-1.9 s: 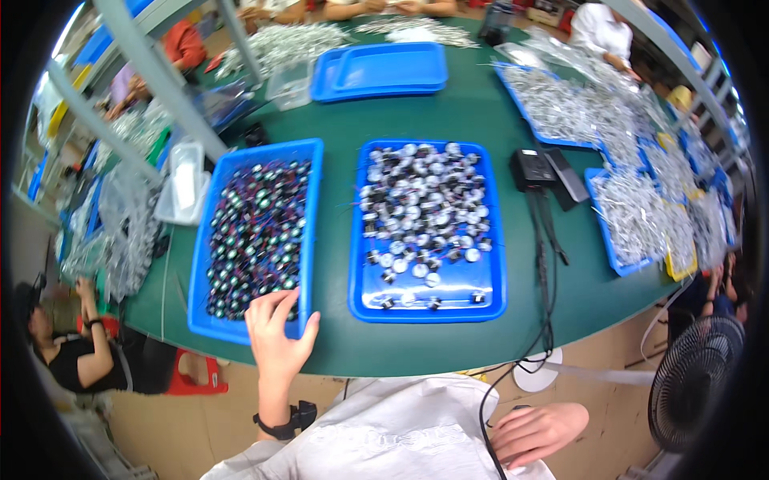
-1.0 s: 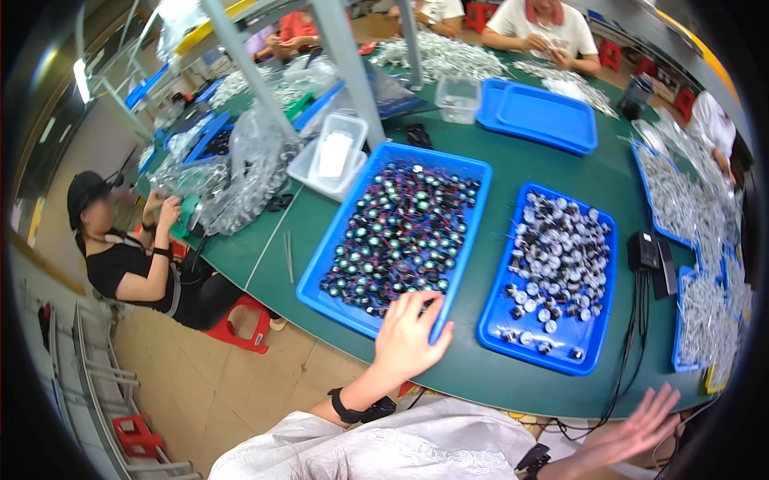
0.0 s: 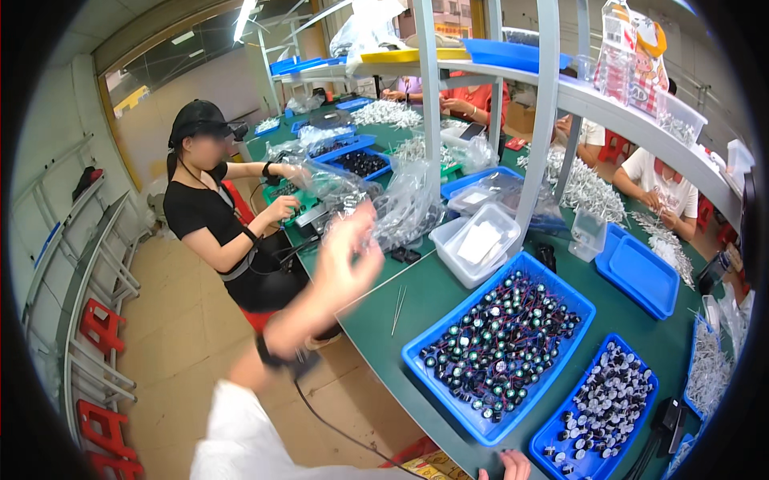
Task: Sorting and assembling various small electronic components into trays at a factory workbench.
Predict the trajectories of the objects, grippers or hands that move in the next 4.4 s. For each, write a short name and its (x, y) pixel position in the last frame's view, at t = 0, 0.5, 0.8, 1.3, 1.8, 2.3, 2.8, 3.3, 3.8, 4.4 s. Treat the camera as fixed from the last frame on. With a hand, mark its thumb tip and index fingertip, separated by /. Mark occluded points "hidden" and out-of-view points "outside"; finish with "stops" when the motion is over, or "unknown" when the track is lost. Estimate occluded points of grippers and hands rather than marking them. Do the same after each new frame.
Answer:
left hand: (374, 249)/(370, 208) (287, 180)/(294, 153) (308, 178)/(307, 147) (343, 291)/(344, 260) (350, 332)/(364, 307) (343, 325)/(356, 303) (347, 328)/(361, 308) (352, 332)/(372, 311) (345, 328)/(360, 305) (351, 329)/(361, 304)

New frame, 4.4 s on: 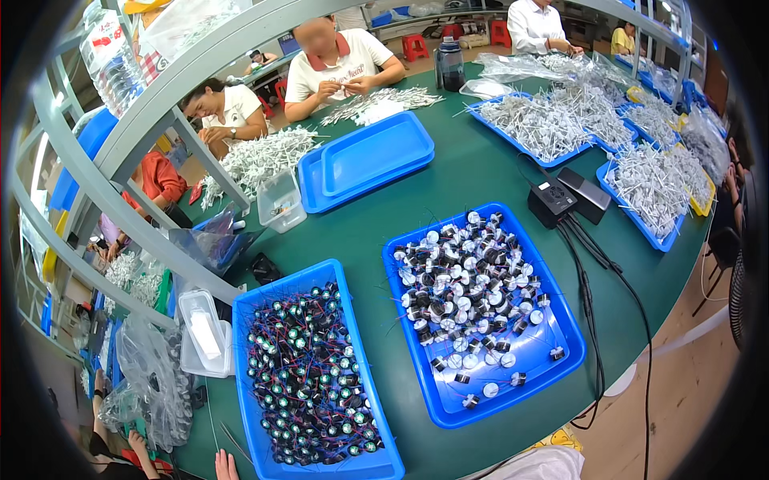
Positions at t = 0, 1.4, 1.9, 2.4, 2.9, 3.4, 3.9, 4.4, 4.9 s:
blue tray of white plastic caps: (91, 369) (91, 369) (91, 369) (91, 369) (91, 369) (91, 369) (148, 461) (173, 478) outside
left hand: (245, 479)/(229, 456) (242, 424)/(231, 396) (248, 412)/(234, 386) unknown
right hand: (528, 472)/(529, 462) outside (523, 467)/outside (509, 458)/(524, 438) (532, 444)/(530, 424) (504, 435)/(503, 416) (529, 427)/(527, 416) (519, 424)/(520, 415) (526, 437)/(521, 433)

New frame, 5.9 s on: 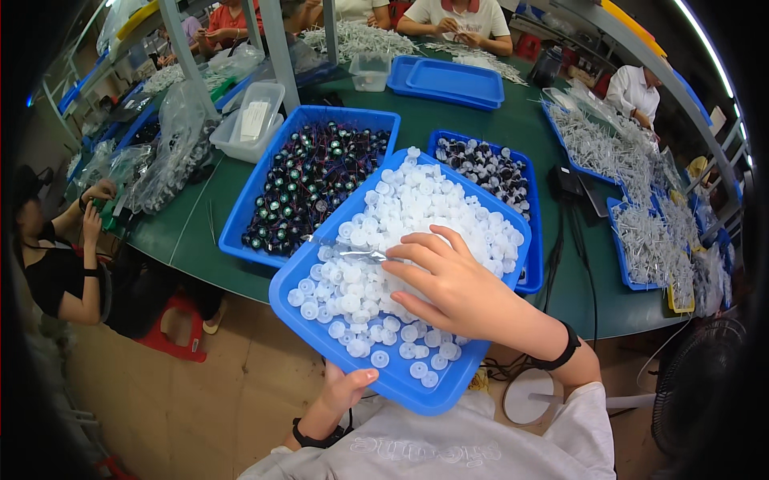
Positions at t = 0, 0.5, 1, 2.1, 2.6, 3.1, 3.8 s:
blue tray of white plastic caps: (402, 274) (358, 244) (323, 252) (285, 224) (304, 222) (334, 212) hidden
blue tray of black components with white caps: (495, 198) (495, 198) (495, 198) (483, 213) (511, 227) (516, 222) (515, 219)
small metal knife: (364, 256) (315, 191) (354, 82) (395, 96) stops
left hand: (372, 372)/(359, 318) (343, 353)/(334, 305) (300, 365)/(288, 318) (241, 330)/(236, 294) (266, 326)/(255, 287) (300, 315)/(285, 274) unknown
right hand: (402, 297)/(393, 269) (351, 225)/(348, 209) (361, 91)/(365, 94) (493, 276)/(472, 274) (521, 296)/(503, 293) (525, 291)/(507, 290) (507, 305)/(492, 303)

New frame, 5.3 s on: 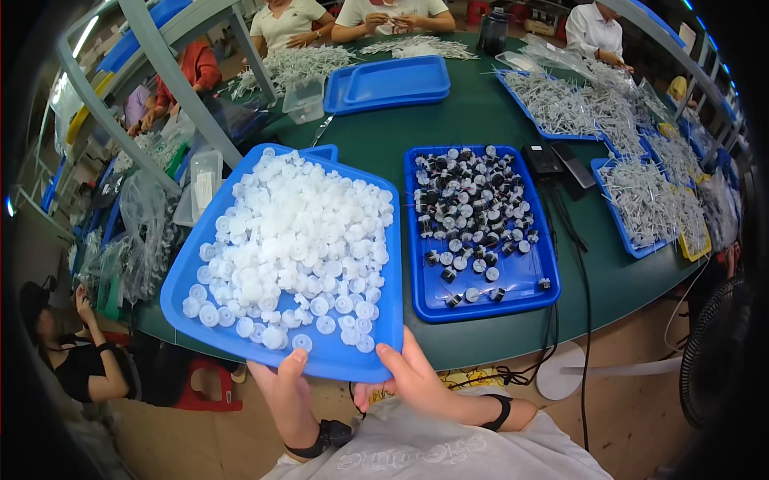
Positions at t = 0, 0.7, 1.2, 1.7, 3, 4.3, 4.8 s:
blue tray of white plastic caps: (292, 258) (289, 252) (276, 252) (278, 256) (251, 266) (234, 310) (236, 290)
white plastic cap: hidden hidden hidden (428, 112) (428, 112) (481, 62) (408, 105)
left hand: (292, 355)/(256, 315) (282, 342)/(252, 306) (267, 336)/(242, 302) (259, 334)/(238, 298) (240, 381)/(243, 344) (246, 388)/(246, 374) (239, 383)/(234, 361)
right hand: (378, 348)/(370, 328) (374, 341)/(364, 317) (365, 340)/(355, 320) (360, 343)/(352, 324) (519, 77)/(527, 86) (498, 85)/(499, 84) (418, 121)/(420, 119)

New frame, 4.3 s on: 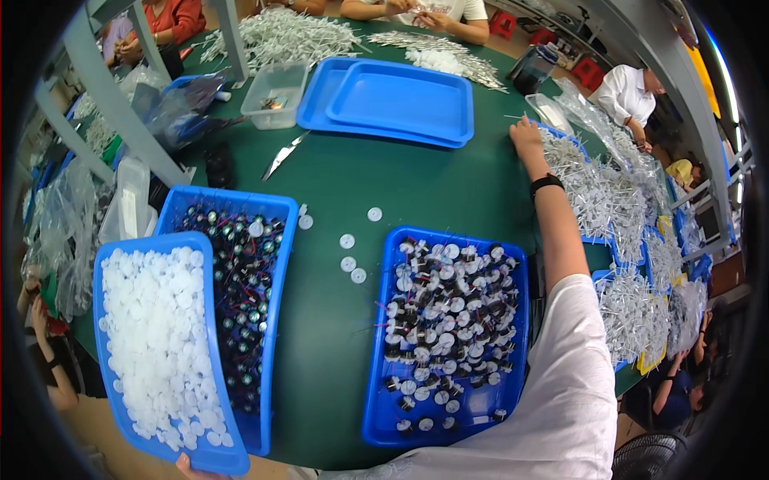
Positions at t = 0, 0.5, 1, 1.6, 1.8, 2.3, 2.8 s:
white plastic cap: (521, 121) (414, 183) hidden hidden hidden hidden hidden
handful of white plastic caps: hidden hidden hidden (147, 316) (149, 318) (147, 299) (236, 270)
right hand: (515, 133)/(516, 132) (414, 174)/(415, 169) (203, 328)/(193, 291) (163, 374)/(137, 333) (160, 364)/(138, 329) (149, 329)/(148, 298) (214, 290)/(251, 290)

